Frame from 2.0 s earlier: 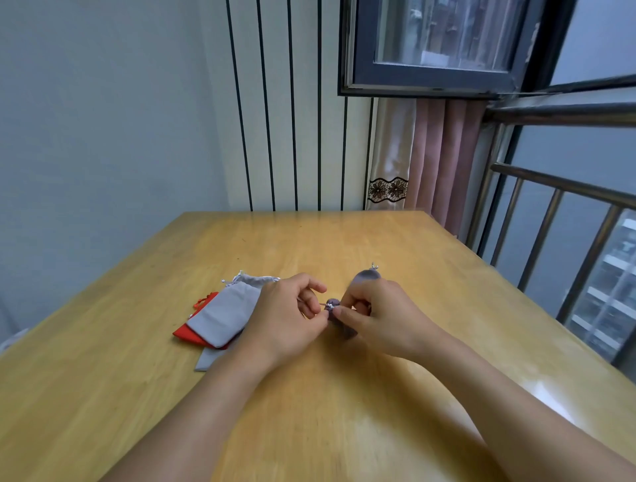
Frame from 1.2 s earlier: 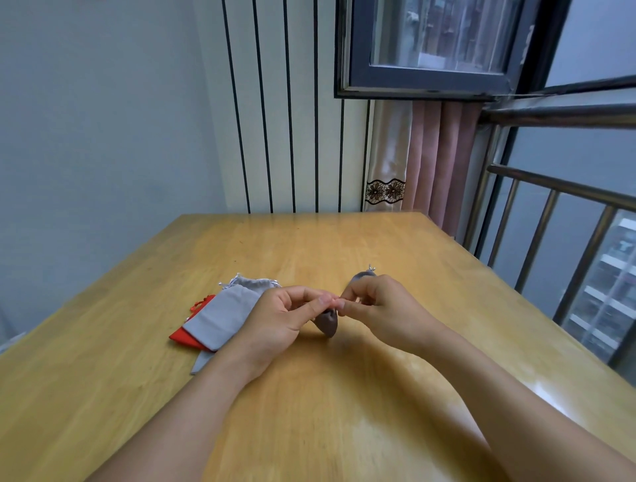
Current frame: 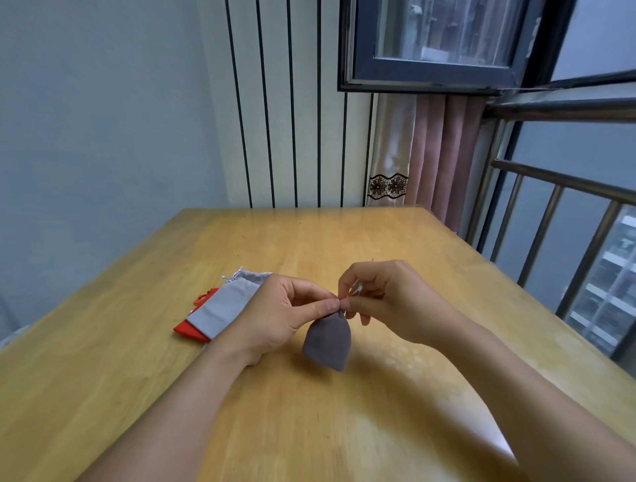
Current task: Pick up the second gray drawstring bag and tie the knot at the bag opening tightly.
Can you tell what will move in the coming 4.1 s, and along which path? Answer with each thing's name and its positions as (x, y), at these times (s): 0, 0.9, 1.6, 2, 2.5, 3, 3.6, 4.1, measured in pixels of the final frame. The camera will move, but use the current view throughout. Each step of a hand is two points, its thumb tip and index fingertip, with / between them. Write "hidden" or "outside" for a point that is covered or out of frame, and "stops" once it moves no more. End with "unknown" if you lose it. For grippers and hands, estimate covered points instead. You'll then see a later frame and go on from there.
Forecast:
small dark gray drawstring bag: (328, 341) (326, 328) (330, 324) (325, 323) (327, 327) (335, 359) (342, 366) (348, 375)
left hand: (337, 303)/(343, 307) (334, 289)/(338, 293) (339, 284)/(343, 291) (332, 287)/(338, 290) (332, 290)/(325, 287) (345, 321)/(341, 293) (351, 326)/(350, 290) (353, 334)/(351, 291)
right hand: (342, 305)/(345, 303) (341, 282)/(345, 286) (342, 277)/(339, 283) (341, 271)/(338, 282) (342, 286)/(340, 289) (338, 319)/(326, 314) (349, 303)/(340, 300) (343, 310)/(345, 306)

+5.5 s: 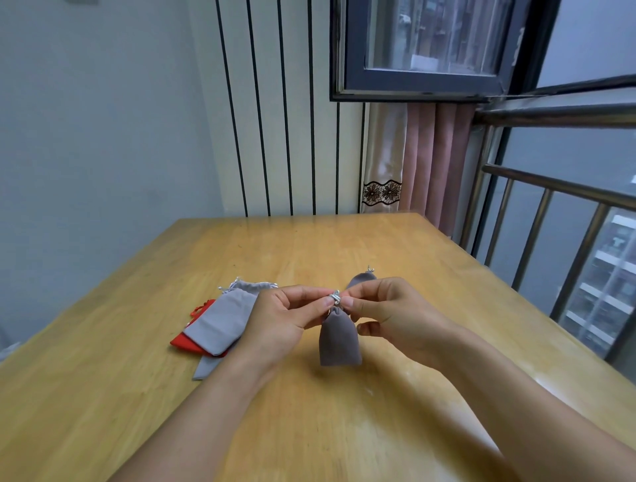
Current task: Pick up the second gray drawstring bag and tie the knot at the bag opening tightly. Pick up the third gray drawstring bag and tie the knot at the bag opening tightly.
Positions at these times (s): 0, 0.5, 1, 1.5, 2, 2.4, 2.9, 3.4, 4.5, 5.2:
small dark gray drawstring bag: (339, 339) (333, 335) (337, 334) (333, 327) (339, 312) (325, 321) (374, 289) hidden (369, 305) (369, 305)
light gray drawstring bag: (208, 367) (208, 367) (208, 367) (208, 367) (208, 367) (208, 367) (208, 367) (208, 367) (297, 304) (303, 302)
long light gray drawstring bag: (221, 322) (221, 322) (221, 322) (221, 322) (221, 322) (221, 322) (243, 332) (312, 330) (268, 363) (269, 374)
red drawstring bag: (187, 338) (187, 338) (187, 338) (187, 338) (187, 338) (187, 338) (187, 338) (187, 338) (221, 324) (232, 320)
left hand: (329, 302)/(336, 294) (334, 297)/(333, 289) (337, 308)/(344, 294) (332, 286)/(337, 286) (305, 274)/(315, 280) (312, 284)/(313, 281) (263, 303)/(240, 308) (304, 273)/(316, 290) (292, 310)/(295, 308) (323, 332)/(309, 274)
right hand: (340, 299)/(334, 308) (335, 296)/(334, 309) (341, 299)/(339, 307) (338, 289)/(337, 291) (347, 282)/(346, 296) (327, 297)/(323, 315) (370, 289)/(370, 271) (320, 302)/(320, 305) (309, 318)/(315, 304) (321, 296)/(318, 295)

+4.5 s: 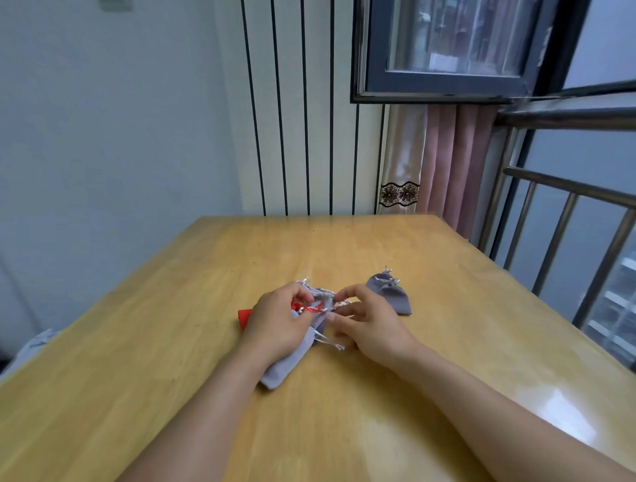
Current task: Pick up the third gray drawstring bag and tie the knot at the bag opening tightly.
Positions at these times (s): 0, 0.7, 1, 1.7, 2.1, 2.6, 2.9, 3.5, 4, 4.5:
light gray drawstring bag: (322, 301) (330, 299) (335, 293) (360, 322) (333, 308) (339, 301) (349, 306) (366, 314) (354, 317) (368, 360)
long light gray drawstring bag: (291, 356) (293, 366) (284, 365) (228, 337) stops
red drawstring bag: (248, 317) (259, 314) (303, 305) (220, 309) stops
left hand: (312, 308)/(314, 305) (342, 330)/(329, 273) (320, 330)/(315, 295) (347, 298)/(343, 288) (307, 266)/(323, 282) (282, 265)/(312, 269) (274, 263)/(291, 270) (307, 253)/(322, 268) (334, 260)/(348, 273) (358, 279)/(359, 302)
right hand: (328, 315)/(334, 302) (341, 294)/(338, 293) (369, 272)/(365, 280) (367, 270)/(361, 273) (369, 284)/(366, 273) (378, 270)/(370, 281) (394, 256)/(406, 272) (396, 247)/(394, 266) (364, 278)/(357, 278) (357, 276)/(344, 277)

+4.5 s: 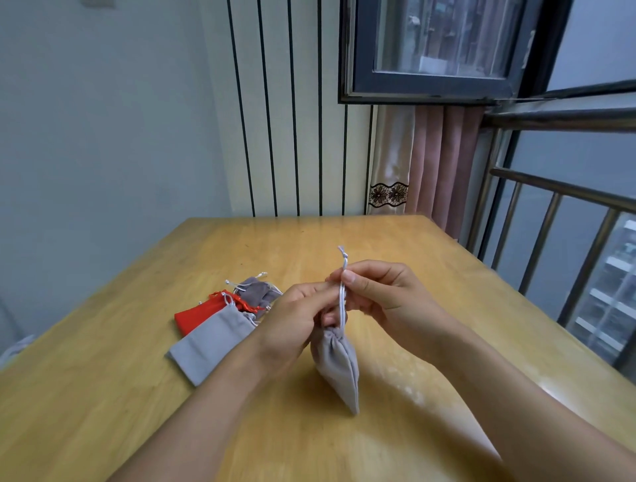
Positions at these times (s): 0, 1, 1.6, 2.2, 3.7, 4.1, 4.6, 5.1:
light gray drawstring bag: (337, 366) (326, 343) (335, 348) (326, 330) (336, 333) stops
left hand: (343, 280)/(344, 304) (333, 283)/(338, 286) (329, 293)/(332, 280) (321, 279)/(325, 275) (341, 314)/(339, 331) (335, 307)/(340, 319) (333, 300)/(341, 320) (338, 309)/(345, 322)
right hand: (342, 277)/(329, 279) (335, 304)/(338, 310) (330, 308)/(340, 309) (353, 275)/(343, 293) (336, 327)/(345, 328) (346, 320)/(350, 328) (349, 321)/(353, 336) (342, 317)/(340, 311)

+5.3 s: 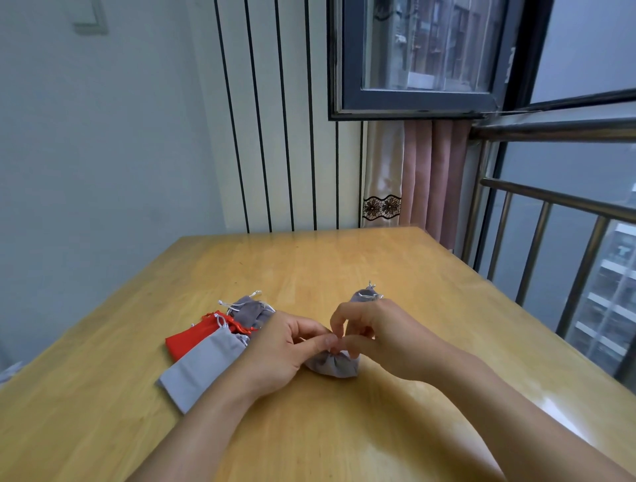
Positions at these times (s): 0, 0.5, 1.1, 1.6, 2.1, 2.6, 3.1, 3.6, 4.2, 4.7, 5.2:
light gray drawstring bag: (333, 363) (334, 362) (329, 368) (339, 375) (342, 363) (339, 355) (335, 349) (336, 347) (346, 365) (348, 346) (368, 328)
left hand: (339, 335)/(343, 347) (333, 330)/(336, 325) (333, 333)/(337, 308) (346, 334)/(339, 300) (341, 319)/(346, 313) (331, 308)/(337, 304) (330, 313)/(327, 304) (327, 319)/(338, 316) (336, 335)/(335, 336) (321, 315)/(319, 321) (286, 305)/(270, 281)
right hand: (341, 341)/(341, 340) (339, 322)/(344, 326) (335, 326)/(330, 330) (338, 325)/(339, 327) (337, 324)/(338, 331) (337, 317)/(329, 324) (333, 319)/(329, 325) (337, 320)/(335, 331) (335, 322)/(341, 336) (353, 304)/(353, 321) (359, 303)/(373, 301)

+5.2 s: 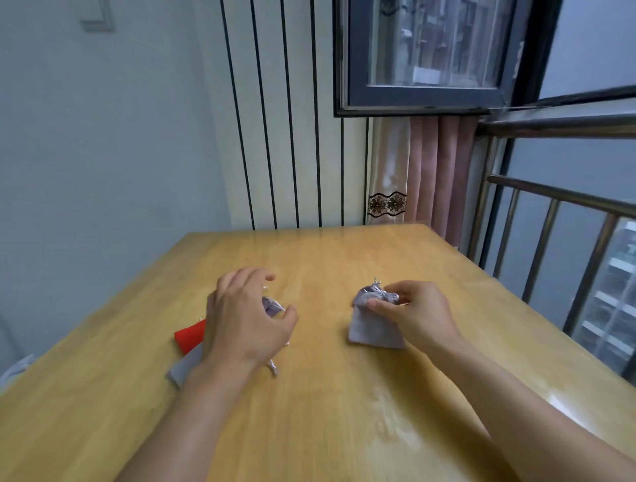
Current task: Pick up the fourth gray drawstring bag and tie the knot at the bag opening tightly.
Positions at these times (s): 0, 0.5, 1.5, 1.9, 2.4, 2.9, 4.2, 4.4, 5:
small dark gray drawstring bag: (271, 306) (271, 306) (342, 302) (336, 337) (339, 310) (346, 335) (333, 347) (328, 349) (336, 348)
long light gray drawstring bag: (189, 367) (184, 368) (207, 342) (214, 340) stops
red drawstring bag: (192, 336) (191, 334) (232, 308) (247, 308) stops
left hand: (293, 300)/(277, 277) (296, 324)/(270, 315) (296, 328)/(297, 298) (333, 317)/(338, 305) (298, 301)/(314, 307) (307, 277)/(311, 301) (329, 311)/(332, 329) (335, 313)/(346, 318) (331, 312)/(338, 294)
right hand: (365, 299)/(379, 297) (316, 358)/(309, 336) (363, 284)/(359, 297) (337, 312)/(336, 308) (378, 279)/(375, 277) (371, 280)/(364, 265) (343, 332)/(348, 332) (336, 336)/(349, 340) (348, 299)/(353, 319)

